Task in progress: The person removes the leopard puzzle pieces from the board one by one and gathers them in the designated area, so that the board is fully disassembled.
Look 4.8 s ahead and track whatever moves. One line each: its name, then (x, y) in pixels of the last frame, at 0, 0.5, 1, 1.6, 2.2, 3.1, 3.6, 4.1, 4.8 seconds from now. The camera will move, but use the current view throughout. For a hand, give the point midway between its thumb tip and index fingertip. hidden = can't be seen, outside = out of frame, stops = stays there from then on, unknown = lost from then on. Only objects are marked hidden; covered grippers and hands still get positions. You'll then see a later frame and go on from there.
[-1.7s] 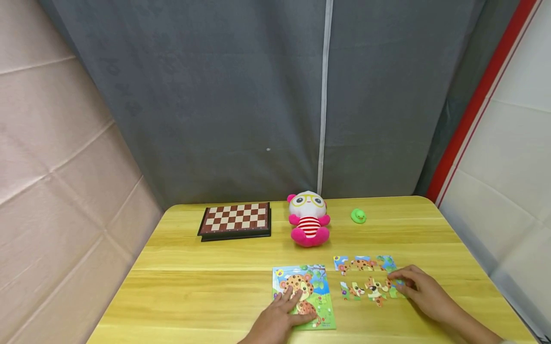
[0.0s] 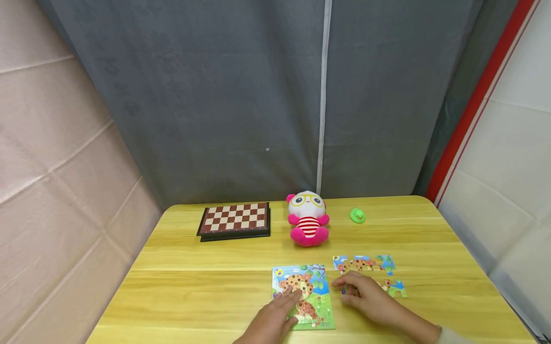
left hand: (301, 310) (301, 309) (300, 309) (286, 314) stops
right hand: (336, 294) (314, 310) (306, 319) (306, 321) (291, 316) (284, 317) (284, 316) (285, 310) (290, 305)

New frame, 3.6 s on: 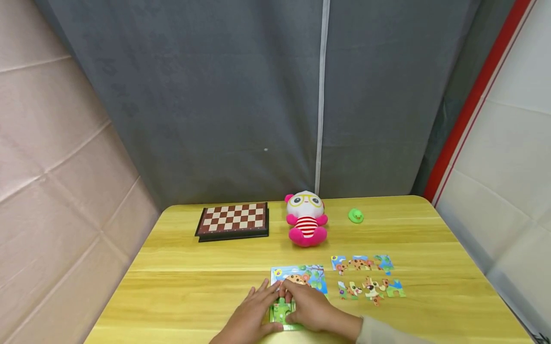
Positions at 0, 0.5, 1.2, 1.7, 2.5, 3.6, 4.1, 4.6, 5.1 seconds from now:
green grass corner puzzle piece: (282, 312) (282, 311) (285, 310) (290, 309) (314, 313) (347, 319) (349, 320) stops
right hand: (283, 316) (283, 311) (288, 306) (292, 304) (313, 305) (346, 310) (346, 311) stops

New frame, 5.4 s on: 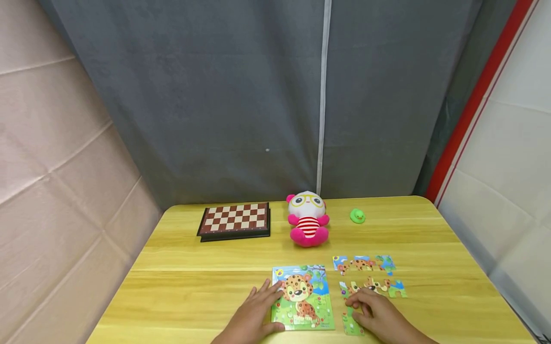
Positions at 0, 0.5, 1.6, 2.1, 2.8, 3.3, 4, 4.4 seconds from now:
right hand: (348, 315) (348, 315) (330, 304) (313, 303) (301, 315) stops

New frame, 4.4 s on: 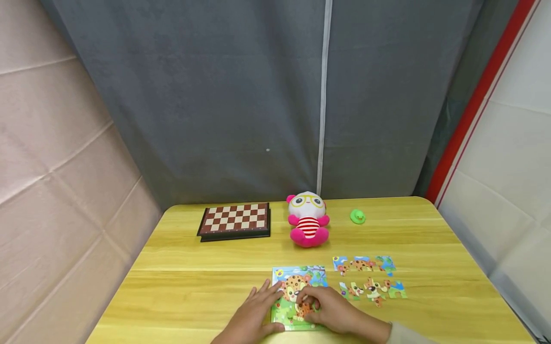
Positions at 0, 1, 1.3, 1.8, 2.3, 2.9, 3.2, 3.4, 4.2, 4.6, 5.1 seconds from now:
leopard body puzzle piece: (302, 312) (302, 308) (303, 307) (307, 305) (323, 308) (344, 308) (354, 308) (365, 312) (380, 322) stops
right hand: (299, 316) (300, 309) (301, 307) (306, 305) (320, 307) (342, 305) (353, 307) (363, 311) (377, 321) stops

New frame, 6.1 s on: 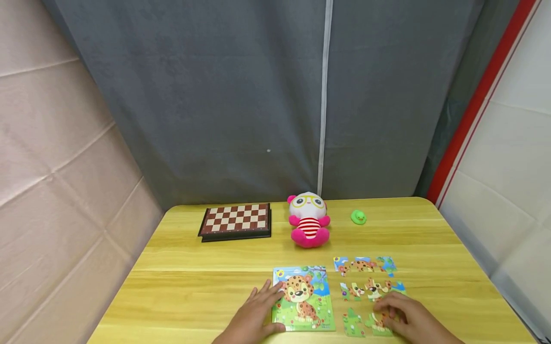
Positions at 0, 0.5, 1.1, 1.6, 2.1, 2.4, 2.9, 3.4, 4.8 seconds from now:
right hand: (379, 319) (361, 309) (333, 305) (317, 309) (314, 313) (315, 316) (315, 315) (315, 315) (326, 308)

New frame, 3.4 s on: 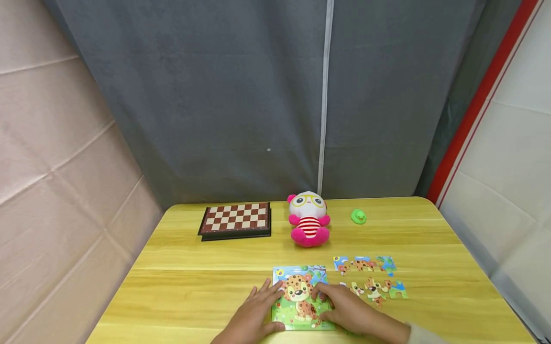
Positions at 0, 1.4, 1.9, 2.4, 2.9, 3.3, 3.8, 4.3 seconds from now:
green puzzle piece with leopard tail: (323, 312) (332, 310) (347, 310) (364, 313) (386, 315) (403, 316) (408, 319) (408, 320)
right hand: (314, 314) (326, 307) (340, 307) (358, 307) (380, 310) (398, 311) (405, 314) (405, 313)

